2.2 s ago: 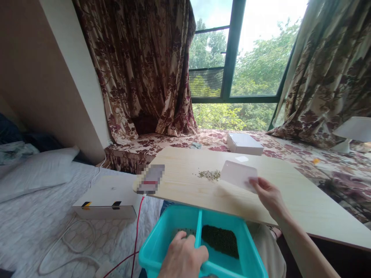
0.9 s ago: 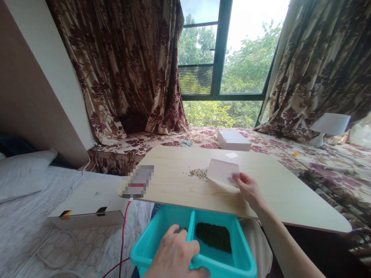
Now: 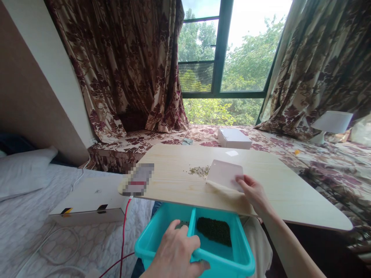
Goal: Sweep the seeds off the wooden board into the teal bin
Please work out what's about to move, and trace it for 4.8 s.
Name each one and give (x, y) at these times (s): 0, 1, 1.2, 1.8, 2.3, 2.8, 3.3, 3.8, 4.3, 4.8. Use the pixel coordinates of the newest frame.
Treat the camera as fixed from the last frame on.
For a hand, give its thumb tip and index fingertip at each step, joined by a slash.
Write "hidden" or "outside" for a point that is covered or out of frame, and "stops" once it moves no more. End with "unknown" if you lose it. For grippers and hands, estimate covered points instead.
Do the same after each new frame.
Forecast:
translucent white plastic lid: (225, 175) (223, 174) (222, 175) (221, 173) (223, 176) (223, 178) (216, 176) (214, 187) (227, 177) (218, 178)
right hand: (235, 177)/(232, 176) (233, 175)/(230, 176) (233, 177)/(230, 177) (231, 175)/(228, 176) (233, 176)/(231, 177) (233, 180)/(230, 180) (226, 178)/(223, 179) (226, 186)/(223, 187) (238, 178)/(235, 177) (229, 181)/(226, 180)

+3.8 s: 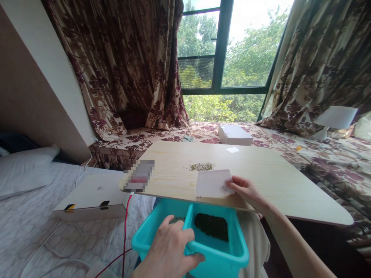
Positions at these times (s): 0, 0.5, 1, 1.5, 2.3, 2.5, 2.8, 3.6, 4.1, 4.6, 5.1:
translucent white plastic lid: (214, 183) (227, 173) (219, 174) (204, 182) (223, 171) (220, 172) (222, 174) (212, 182) (210, 175) (200, 181) (222, 173)
right hand: (226, 181)/(223, 183) (238, 174)/(235, 173) (229, 177)/(226, 175) (213, 185)/(212, 187) (232, 175)/(230, 175) (229, 175)/(227, 176) (231, 177)/(228, 178) (224, 183)/(221, 183) (220, 179)/(217, 179) (209, 185)/(208, 186) (230, 177)/(228, 176)

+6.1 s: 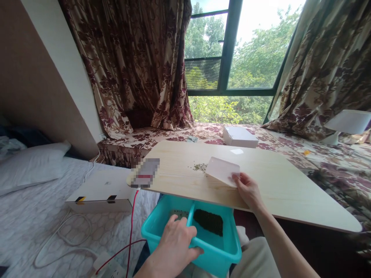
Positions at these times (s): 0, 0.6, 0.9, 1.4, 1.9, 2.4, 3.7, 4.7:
teal two-compartment bin: (191, 231) (189, 232) (187, 231) (185, 226) (184, 225) (184, 226) (201, 233) (204, 235)
translucent white plastic lid: (223, 171) (227, 172) (227, 173) (226, 174) (226, 175) (224, 175) (224, 173) (214, 179)
left hand: (203, 251)/(193, 244) (196, 251)/(190, 247) (195, 245)/(189, 242) (193, 237)/(188, 237) (192, 235)/(186, 235) (191, 234)/(186, 235) (210, 250)/(202, 241) (214, 250)/(205, 240)
right hand: (233, 174)/(231, 175) (237, 174)/(234, 176) (238, 176)/(235, 176) (238, 177)/(235, 177) (237, 178)/(235, 179) (235, 178)/(233, 179) (233, 176)/(231, 177) (224, 183)/(220, 184)

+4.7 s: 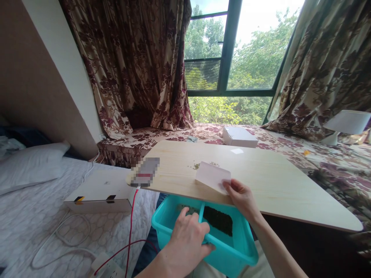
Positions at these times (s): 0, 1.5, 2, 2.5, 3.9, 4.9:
teal two-compartment bin: (203, 233) (191, 225) (191, 226) (192, 226) (186, 224) (186, 224)
translucent white plastic lid: (213, 178) (229, 171) (234, 174) (231, 175) (221, 174) (229, 170)
left hand: (214, 248)/(205, 238) (199, 235)/(193, 233) (199, 234)/(193, 233) (199, 234)/(193, 233) (193, 232)/(187, 232) (193, 231)/(188, 231)
right hand: (223, 181)/(220, 182) (238, 173)/(235, 174) (245, 178)/(241, 177) (242, 177)/(239, 177) (233, 177)/(229, 177) (239, 173)/(237, 173)

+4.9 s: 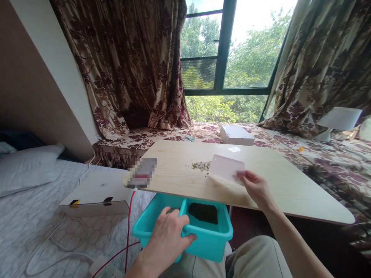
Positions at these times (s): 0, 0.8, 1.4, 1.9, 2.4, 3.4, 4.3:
teal two-compartment bin: (184, 224) (184, 225) (184, 225) (184, 225) (181, 225) (173, 222) (209, 232)
translucent white plastic lid: (227, 169) (222, 173) (226, 178) (226, 182) (220, 174) (208, 182) (224, 173)
left hand: (192, 232)/(186, 232) (191, 232)/(186, 232) (191, 232)/(186, 232) (191, 232)/(186, 232) (189, 231)/(183, 231) (181, 230)/(176, 230) (220, 254)/(210, 240)
right hand: (236, 172)/(234, 172) (233, 174)/(230, 175) (240, 182)/(234, 181) (240, 183)/(234, 182) (231, 177)/(228, 176) (220, 181)/(217, 181) (234, 179)/(231, 178)

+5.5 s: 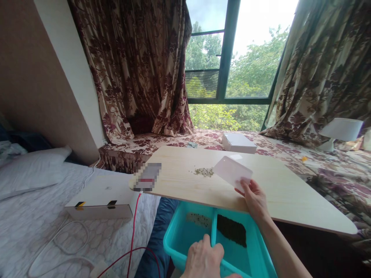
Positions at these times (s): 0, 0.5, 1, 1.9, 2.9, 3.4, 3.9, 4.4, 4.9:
teal two-compartment bin: (216, 241) (212, 238) (213, 238) (211, 237) (205, 232) stops
translucent white plastic lid: (233, 172) (228, 172) (226, 174) (228, 174) (225, 175) stops
left hand: outside/(219, 259) (234, 266)/(215, 251) (235, 264)/(217, 248) (232, 259)/(216, 246) (223, 252)/(210, 245) stops

